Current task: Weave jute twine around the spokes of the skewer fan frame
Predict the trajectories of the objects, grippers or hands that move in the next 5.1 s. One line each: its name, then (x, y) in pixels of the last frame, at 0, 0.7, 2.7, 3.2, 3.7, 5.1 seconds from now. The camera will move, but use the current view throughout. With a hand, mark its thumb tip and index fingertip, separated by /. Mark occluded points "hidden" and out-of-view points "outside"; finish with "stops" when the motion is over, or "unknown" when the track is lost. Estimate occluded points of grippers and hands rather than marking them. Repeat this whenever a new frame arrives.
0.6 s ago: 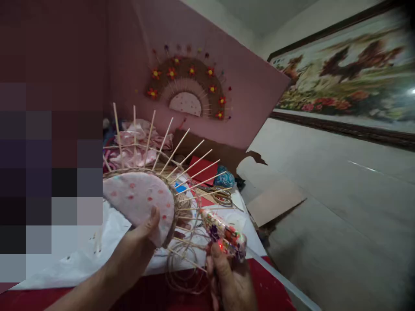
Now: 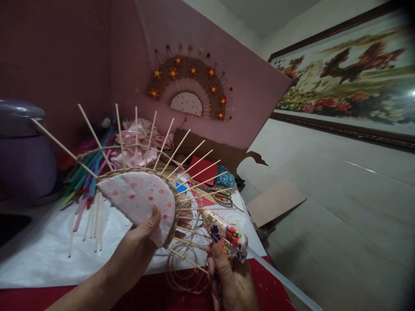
skewer fan frame with pink dotted center: (148, 194) (148, 194) (152, 195) (155, 197) (158, 199) (165, 203)
floral hot glue gun: (226, 238) (227, 237) (231, 232) (244, 221) (257, 214) (248, 242)
jute twine: (186, 257) (186, 257) (186, 257) (186, 257) (186, 257) (195, 245)
left hand: (168, 214)/(171, 195) (172, 216)/(165, 210) (166, 205)/(170, 197) unknown
right hand: (212, 242)/(208, 263) (214, 241)/(204, 253) (219, 237)/(212, 248) (232, 230)/(223, 238) (251, 226)/(250, 224) (209, 217)/(209, 222)

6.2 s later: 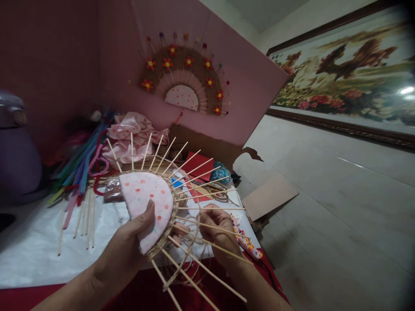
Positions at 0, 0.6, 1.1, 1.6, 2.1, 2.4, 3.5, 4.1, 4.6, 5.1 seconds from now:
jute twine: (190, 247) (192, 249) (194, 252) (194, 253) (195, 253) (195, 253) (195, 253) stops
left hand: (163, 206)/(177, 211) (164, 210)/(176, 210) (166, 210)/(178, 207) (166, 210)/(178, 208) (167, 210)/(177, 207) (165, 209)/(176, 206) (167, 208)/(178, 207) (168, 210)/(178, 209) (172, 215)/(182, 215) (173, 216)/(182, 219)
right hand: (200, 213)/(201, 219) (202, 217)/(204, 224) (200, 226)/(200, 229) (199, 227)/(201, 232) (201, 226)/(204, 231) (202, 227)/(205, 233) (202, 230)/(205, 234) (211, 225)/(200, 227) (207, 241)/(203, 240) (206, 242)/(204, 242)

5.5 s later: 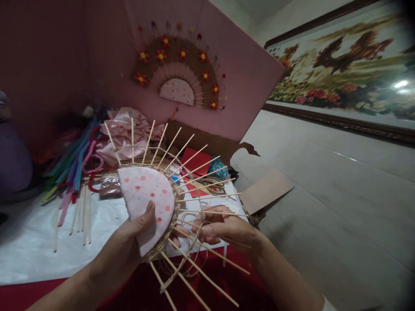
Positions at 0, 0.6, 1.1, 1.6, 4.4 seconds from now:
right hand: (202, 232)/(198, 231) (202, 230)/(198, 230) (202, 228)/(201, 228) (209, 226)/(202, 226) (296, 206)/(285, 208)

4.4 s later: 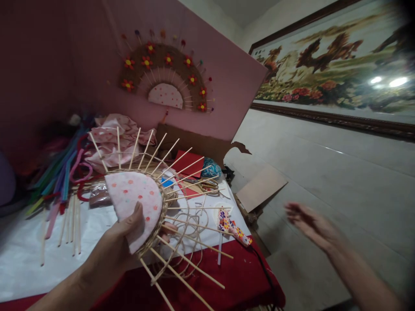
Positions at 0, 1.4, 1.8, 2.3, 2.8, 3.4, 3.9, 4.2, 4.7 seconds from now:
skewer fan frame with pink dotted center: (148, 204) (125, 161) (116, 169) (127, 177) (134, 180) (132, 179) (135, 183) (138, 185) (147, 191)
jute twine: (184, 242) (175, 241) (170, 240) (172, 244) (172, 243) (171, 242) (172, 247) (174, 247) (175, 248)
left hand: (150, 209)/(164, 218) (128, 163)/(136, 160) (119, 172)/(129, 168) (128, 178)/(141, 178) (134, 183)/(145, 181) (132, 183)/(144, 178) (137, 186)/(151, 186) (140, 188)/(153, 188) (149, 195)/(159, 194)
right hand: (283, 200)/(273, 202) (194, 189)/(192, 193) (187, 198)/(189, 210) (183, 201)/(178, 199) (178, 210)/(183, 221) (185, 203)/(186, 210) (182, 204)/(185, 210) (187, 203)/(187, 201) (185, 205)/(186, 204)

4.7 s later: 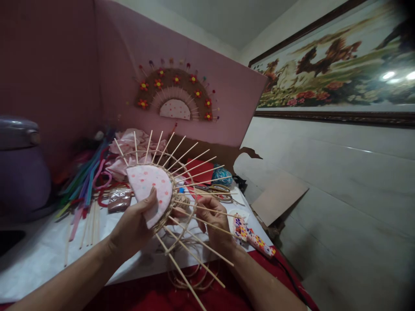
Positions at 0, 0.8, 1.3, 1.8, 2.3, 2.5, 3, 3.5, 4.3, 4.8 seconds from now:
skewer fan frame with pink dotted center: (161, 190) (160, 192) (157, 192) (153, 190) (152, 189) (153, 189) (150, 187) (155, 190) (157, 201) (159, 202)
left hand: (163, 194)/(172, 193) (165, 196)/(173, 196) (160, 193)/(170, 194) (155, 189)/(168, 190) (154, 188)/(167, 190) (154, 188)/(166, 191) (154, 187)/(160, 188) (160, 187)/(164, 191) (163, 193)/(150, 177) (213, 208)/(208, 192)
right hand: (198, 205)/(199, 205) (198, 202)/(198, 205) (198, 205)/(198, 201) (208, 197)/(208, 197) (211, 197)/(206, 189) (226, 188)/(212, 186) (251, 190)/(233, 184) (261, 190)/(250, 180) (249, 189)/(218, 186) (243, 192)/(202, 185)

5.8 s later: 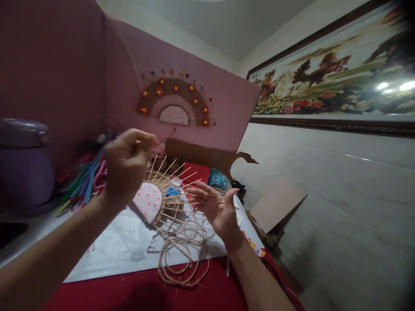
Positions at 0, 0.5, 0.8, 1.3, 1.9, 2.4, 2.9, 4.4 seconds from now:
right hand: (237, 187)/(198, 183) (233, 187)/(199, 196) (236, 186)/(212, 189) (218, 189)/(210, 183) (198, 204)/(196, 220) (186, 210)/(186, 227) (190, 204)/(186, 222) (184, 207)/(181, 229)

